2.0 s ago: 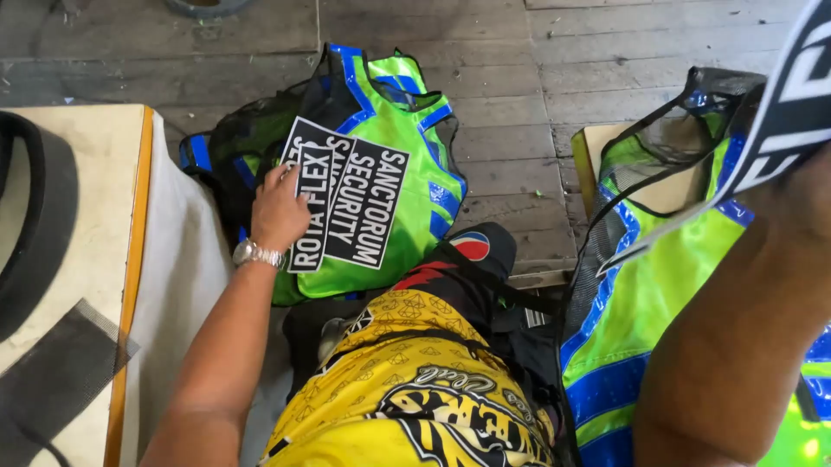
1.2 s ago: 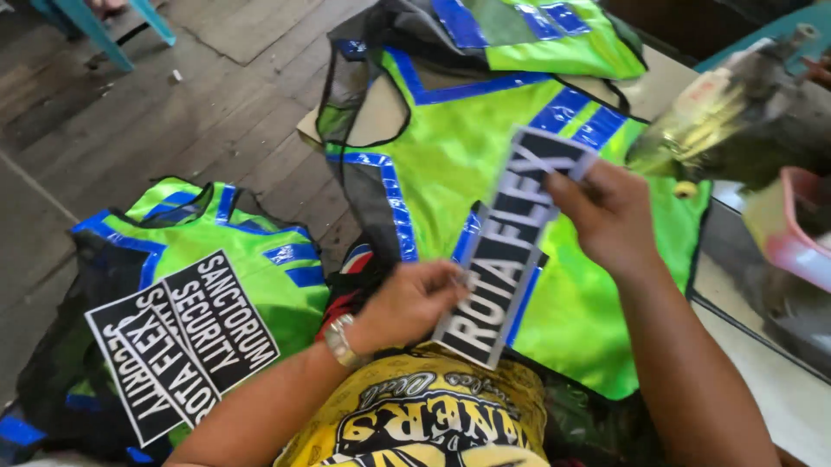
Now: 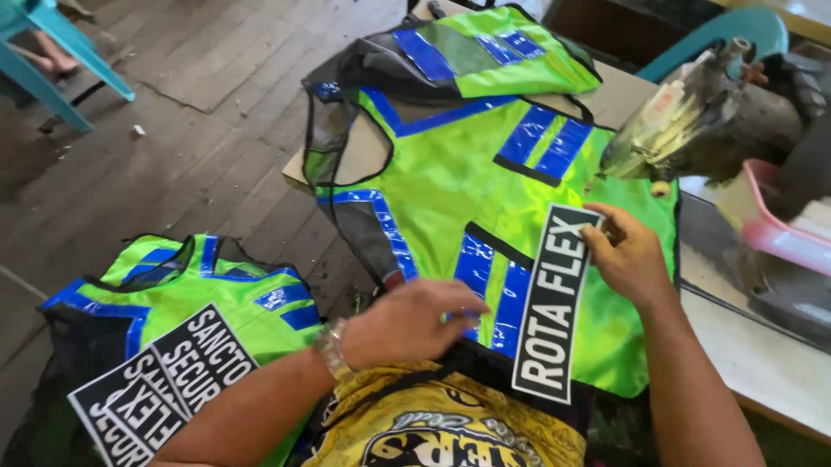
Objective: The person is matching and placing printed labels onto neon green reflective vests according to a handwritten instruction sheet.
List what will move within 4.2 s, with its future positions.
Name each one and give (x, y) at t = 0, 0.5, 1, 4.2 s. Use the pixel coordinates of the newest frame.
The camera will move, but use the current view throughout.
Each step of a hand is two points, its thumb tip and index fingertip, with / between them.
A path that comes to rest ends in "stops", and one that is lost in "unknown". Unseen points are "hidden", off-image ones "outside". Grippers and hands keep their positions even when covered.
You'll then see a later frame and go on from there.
black ROTA FLEX label: (556, 301) (549, 307) (552, 286) (396, 125)
left hand: (476, 326)/(491, 322) (432, 150)/(441, 141) (451, 108)/(454, 81) (389, 83)/(377, 28)
right hand: (589, 232)/(585, 212) (576, 240)/(580, 212) (575, 241)/(584, 213) (526, 397)/(529, 391)

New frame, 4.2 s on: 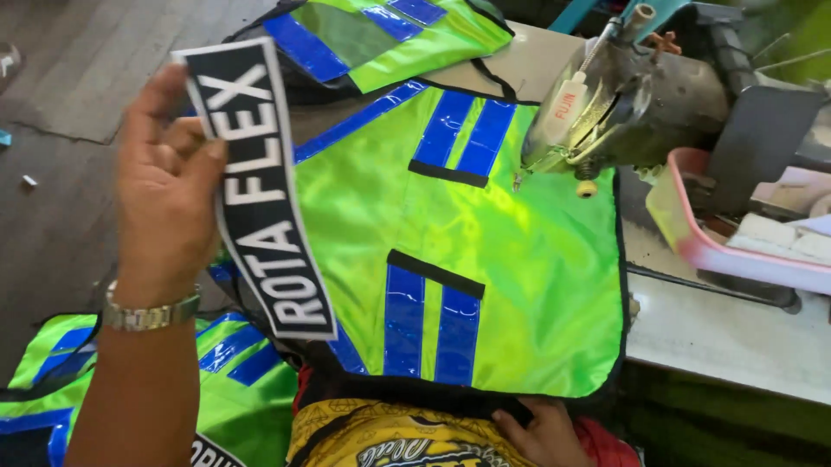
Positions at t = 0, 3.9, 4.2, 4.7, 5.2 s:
black ROTA FLEX label: (257, 188) outside (148, 461) (174, 450) (168, 435)
stack of black printed labels: (216, 454) outside outside outside outside
left hand: (228, 140)/(185, 72) outside outside outside (157, 453)/(136, 457)
right hand: (496, 411)/(500, 399) outside/(400, 459) (153, 435)/(171, 386) (156, 456)/(169, 437) (142, 454)/(153, 433)

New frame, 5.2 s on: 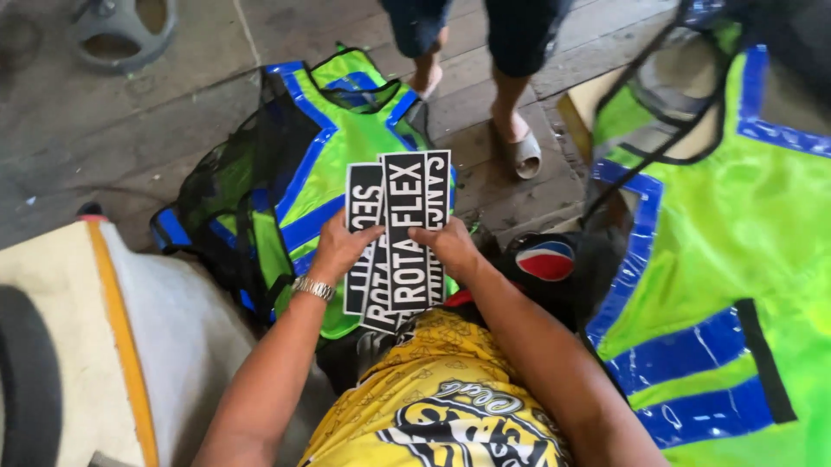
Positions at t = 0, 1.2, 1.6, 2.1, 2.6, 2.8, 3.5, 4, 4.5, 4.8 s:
black ROTA FLEX label: (408, 231) (817, 319) (813, 323) (804, 328) (776, 301) (728, 244) (725, 243) (719, 242) (711, 243) (701, 238)
stack of black printed labels: (396, 241) (757, 314) (770, 319) (775, 322) (745, 295) (706, 245) (695, 246) (694, 243) (689, 244) (681, 241)
left hand: (388, 233)/(371, 219) (760, 299)/(764, 279) (787, 295)/(773, 278) (808, 306)/(786, 288) (743, 285)/(721, 266) (719, 225)/(704, 209) (716, 218)/(703, 194) (713, 223)/(694, 193) (705, 223)/(692, 201) (693, 220)/(683, 198)
right hand: (397, 230)/(407, 222) (779, 312)/outside (815, 314)/outside (816, 318)/outside outside (789, 315)/(793, 303) (792, 319)/(792, 316) (793, 319)/(794, 317) outside (800, 277)/outside

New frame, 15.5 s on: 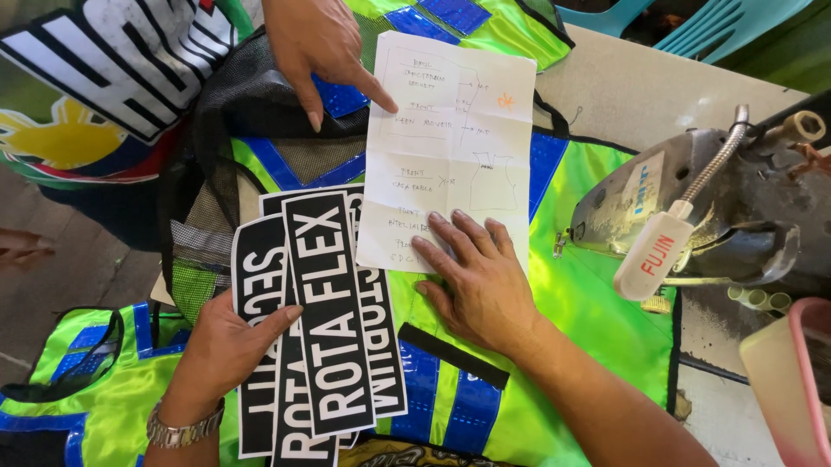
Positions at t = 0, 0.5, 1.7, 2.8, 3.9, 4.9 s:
stack of black printed labels: (318, 324) (319, 326) (319, 325) (319, 324) (276, 351) hidden
handwritten white instruction sheet: (448, 154) (449, 155) (450, 157) (448, 155) (367, 284) (250, 419)
left hand: (295, 313)/(287, 286) (296, 312)/(291, 284) (297, 311)/(289, 284) (296, 310)/(287, 285) (290, 290)/(300, 275) (215, 450)/(214, 408)
right hand: (416, 286)/(413, 238) (416, 285)/(413, 238) (416, 286)/(413, 238) (416, 284)/(413, 236) (376, 409)/(367, 391) (267, 425)/(288, 405)

